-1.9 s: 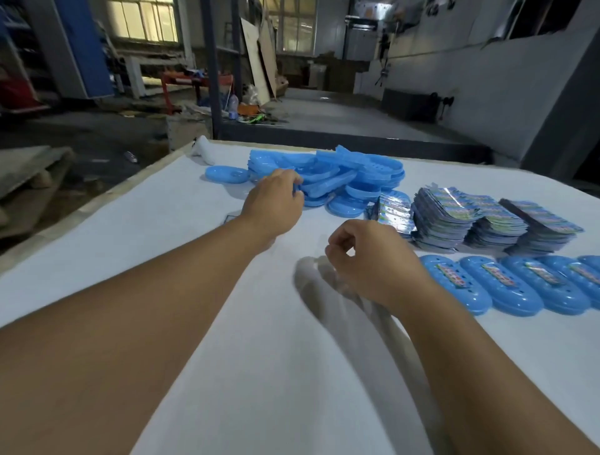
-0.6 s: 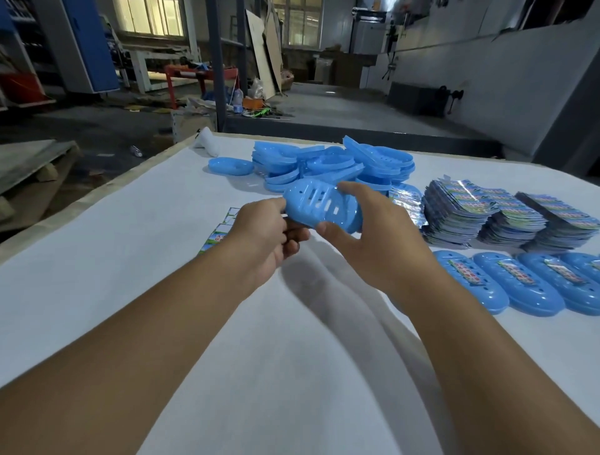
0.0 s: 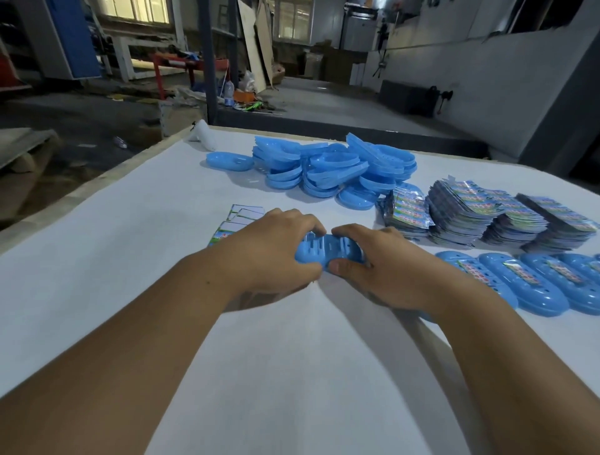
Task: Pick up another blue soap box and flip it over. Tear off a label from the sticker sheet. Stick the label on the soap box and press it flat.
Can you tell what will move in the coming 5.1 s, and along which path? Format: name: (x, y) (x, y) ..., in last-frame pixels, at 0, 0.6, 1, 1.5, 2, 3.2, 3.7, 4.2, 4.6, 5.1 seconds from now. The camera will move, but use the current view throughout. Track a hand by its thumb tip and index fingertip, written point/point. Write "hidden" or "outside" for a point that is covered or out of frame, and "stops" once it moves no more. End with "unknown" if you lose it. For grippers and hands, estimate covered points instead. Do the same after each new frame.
sticker sheet: (228, 231) (238, 243) (244, 230) (290, 204) (338, 227) (332, 230) (296, 227) (245, 238) hidden hidden
small colorful label: hidden hidden hidden (296, 193) (336, 212) (343, 213) (348, 213) (346, 211) (342, 220) (335, 221)
small colorful label: hidden hidden hidden (290, 212) (334, 233) (329, 234) (297, 228) hidden hidden hidden
left hand: (321, 262)/(328, 229) (250, 233)/(227, 216) (244, 233)/(226, 203) (284, 169)/(282, 156) (314, 201)/(313, 182) (311, 201)/(304, 188) (278, 197)/(274, 194) (231, 213)/(217, 202) (342, 212)/(334, 226) (339, 214)/(333, 226)
right hand: (329, 261)/(333, 229) (334, 232)/(344, 206) (334, 234)/(343, 208) (336, 214)/(345, 191) (352, 203)/(365, 182) (355, 210)/(344, 218) (365, 210)/(356, 223) (356, 207)/(351, 219) (350, 219)/(347, 232) (341, 217)/(341, 236)

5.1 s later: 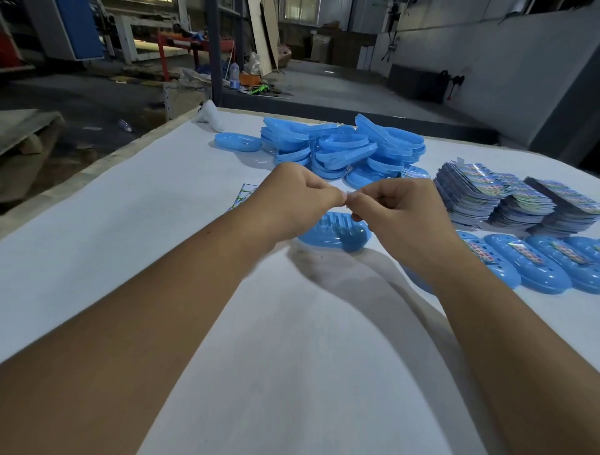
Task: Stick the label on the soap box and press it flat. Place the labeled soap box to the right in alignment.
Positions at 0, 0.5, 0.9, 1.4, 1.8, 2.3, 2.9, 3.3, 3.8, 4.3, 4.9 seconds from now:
blue plastic soap box: (333, 232) (333, 232) (333, 232) (333, 232) (331, 232) (333, 233) (335, 235) (329, 230) (358, 253) (398, 272) (422, 276)
small colorful label: (345, 198) (344, 194) (342, 202) (334, 218) (332, 219) (334, 221) (330, 220) (327, 220) (357, 239) hidden hidden
left hand: (349, 191)/(343, 203) (336, 187)/(330, 199) (336, 189)/(326, 205) (328, 208)/(313, 224) (323, 207)/(309, 223) (326, 211)/(306, 219) (330, 203)/(305, 204) (304, 171)/(288, 184) (312, 180)/(295, 185) (315, 187)/(299, 191) (314, 192)/(298, 202)
right hand: (351, 194)/(351, 212) (361, 187)/(361, 208) (354, 192)/(364, 215) (346, 208)/(358, 227) (344, 212)/(359, 231) (343, 212)/(361, 234) (335, 211)/(362, 228) (333, 219)/(332, 197) (325, 247)/(339, 220) (351, 244)/(364, 223) (377, 240)/(362, 219)

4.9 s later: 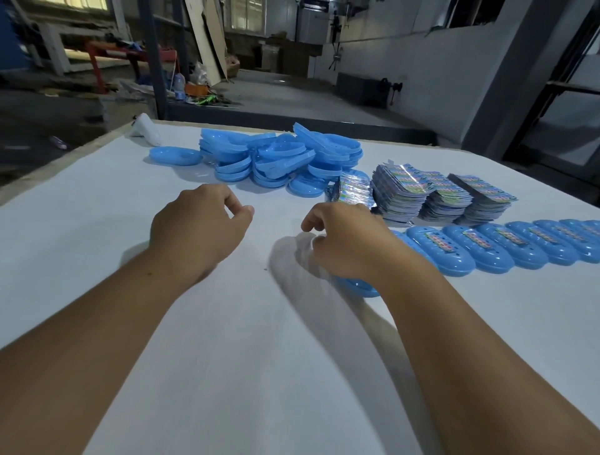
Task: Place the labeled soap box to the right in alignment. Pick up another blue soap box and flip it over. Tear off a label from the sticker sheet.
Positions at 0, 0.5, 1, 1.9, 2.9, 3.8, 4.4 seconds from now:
blue plastic soap box: (352, 278) (342, 284) stops
blue plastic soap box: (282, 149) (282, 149) (281, 148) (268, 216) (266, 240) stops
sticker sheet: (162, 230) (162, 230) hidden hidden hidden (181, 214) (178, 216)
left hand: (249, 203)/(235, 214) (251, 191)/(251, 188) (264, 165)/(266, 160) (243, 188)/(253, 209) (211, 206)/(205, 196) (184, 228)/(180, 208) (177, 217)/(172, 204)
right hand: (315, 245)/(301, 226) (297, 228)/(286, 228) (295, 222)/(286, 228) (265, 237)/(277, 189) (272, 233)/(282, 207) (272, 227)/(278, 210) (269, 229)/(274, 212)

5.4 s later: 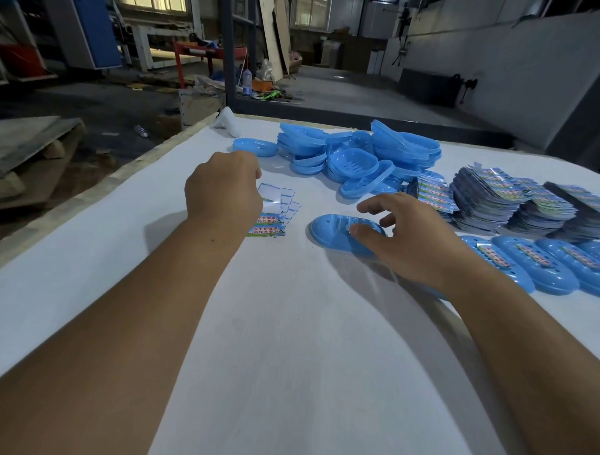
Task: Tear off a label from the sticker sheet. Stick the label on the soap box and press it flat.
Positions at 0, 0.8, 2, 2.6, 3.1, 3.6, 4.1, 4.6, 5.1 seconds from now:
sticker sheet: (266, 209) (365, 186) (373, 191) (370, 197) (366, 198) (356, 197) (312, 211) (272, 215) (272, 215)
small colorful label: (265, 220) (353, 196) (358, 199) (356, 202) (355, 206) (357, 205) (369, 203) stops
left hand: (256, 191)/(249, 166) (333, 186)/(333, 164) (348, 196)/(342, 168) (352, 202)/(346, 185) (355, 204)/(347, 188) (331, 198)/(322, 180) (287, 196)/(285, 182) (296, 191)/(291, 194) (358, 210)/(361, 220)
right hand: (351, 224)/(354, 207) (369, 195)/(375, 176) (364, 197)/(374, 195) (356, 206)/(360, 224) (365, 210)/(364, 225) (371, 204)/(368, 222) (387, 200)/(379, 214) (378, 205)/(377, 222) (367, 210)/(372, 225)

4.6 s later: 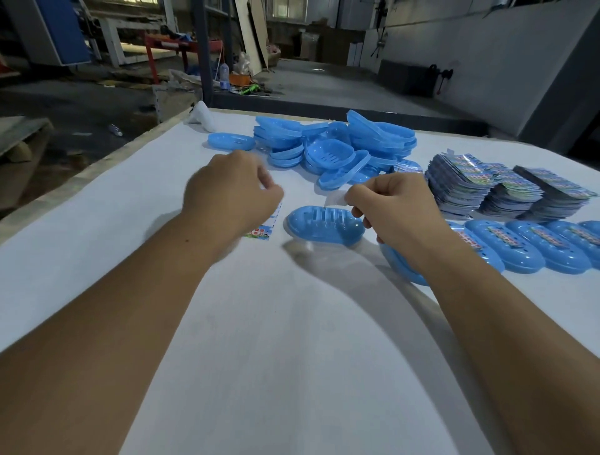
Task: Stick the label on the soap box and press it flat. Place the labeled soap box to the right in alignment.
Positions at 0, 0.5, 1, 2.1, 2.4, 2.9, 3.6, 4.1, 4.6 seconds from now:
blue plastic soap box: (325, 225) (325, 225) (325, 225) (326, 228) (327, 228) (326, 228) (327, 230) (340, 241) (354, 252)
small colorful label: (338, 197) (341, 194) (330, 196) (326, 213) (326, 214) (326, 216) hidden hidden (348, 233)
left hand: (271, 184)/(266, 187) (333, 199)/(337, 209) (323, 182)/(317, 197) (321, 205)/(304, 215) (320, 210)/(302, 219) (318, 207)/(303, 218) (327, 202)/(303, 207) (375, 201)/(348, 218) (315, 190)/(299, 216)
right hand: (353, 194)/(353, 211) (342, 199)/(349, 214) (344, 187)/(344, 207) (335, 208)/(350, 223) (335, 210)/(350, 224) (333, 211)/(349, 225) (329, 210)/(354, 224) (322, 229)/(322, 228) (321, 238)/(341, 219)

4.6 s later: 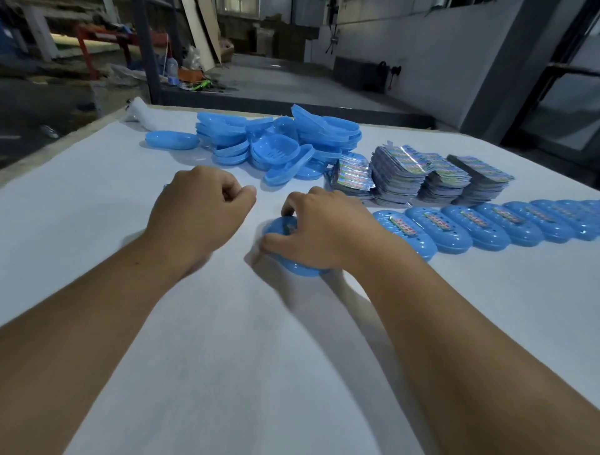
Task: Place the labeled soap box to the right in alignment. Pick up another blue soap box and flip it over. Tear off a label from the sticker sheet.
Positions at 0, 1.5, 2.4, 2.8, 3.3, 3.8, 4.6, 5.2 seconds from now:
blue plastic soap box: (297, 247) hidden (344, 260) stops
blue plastic soap box: (290, 166) (290, 166) (279, 169) (269, 196) (265, 227) stops
sticker sheet: hidden hidden hidden hidden (197, 211) (196, 203) (252, 162) (258, 162)
left hand: (253, 186)/(238, 214) (217, 184)/(215, 195) (277, 153)/(269, 158) (232, 160)/(249, 180) (206, 198)/(174, 196) (206, 214)/(178, 184) (240, 177)/(235, 159) (259, 188)/(241, 164)
right hand: (262, 235)/(286, 215) (284, 220)/(283, 209) (300, 196)/(298, 172) (266, 224)/(271, 169) (265, 238)/(274, 204) (258, 226)/(271, 187) (274, 183)/(292, 172) (265, 186)/(279, 205)

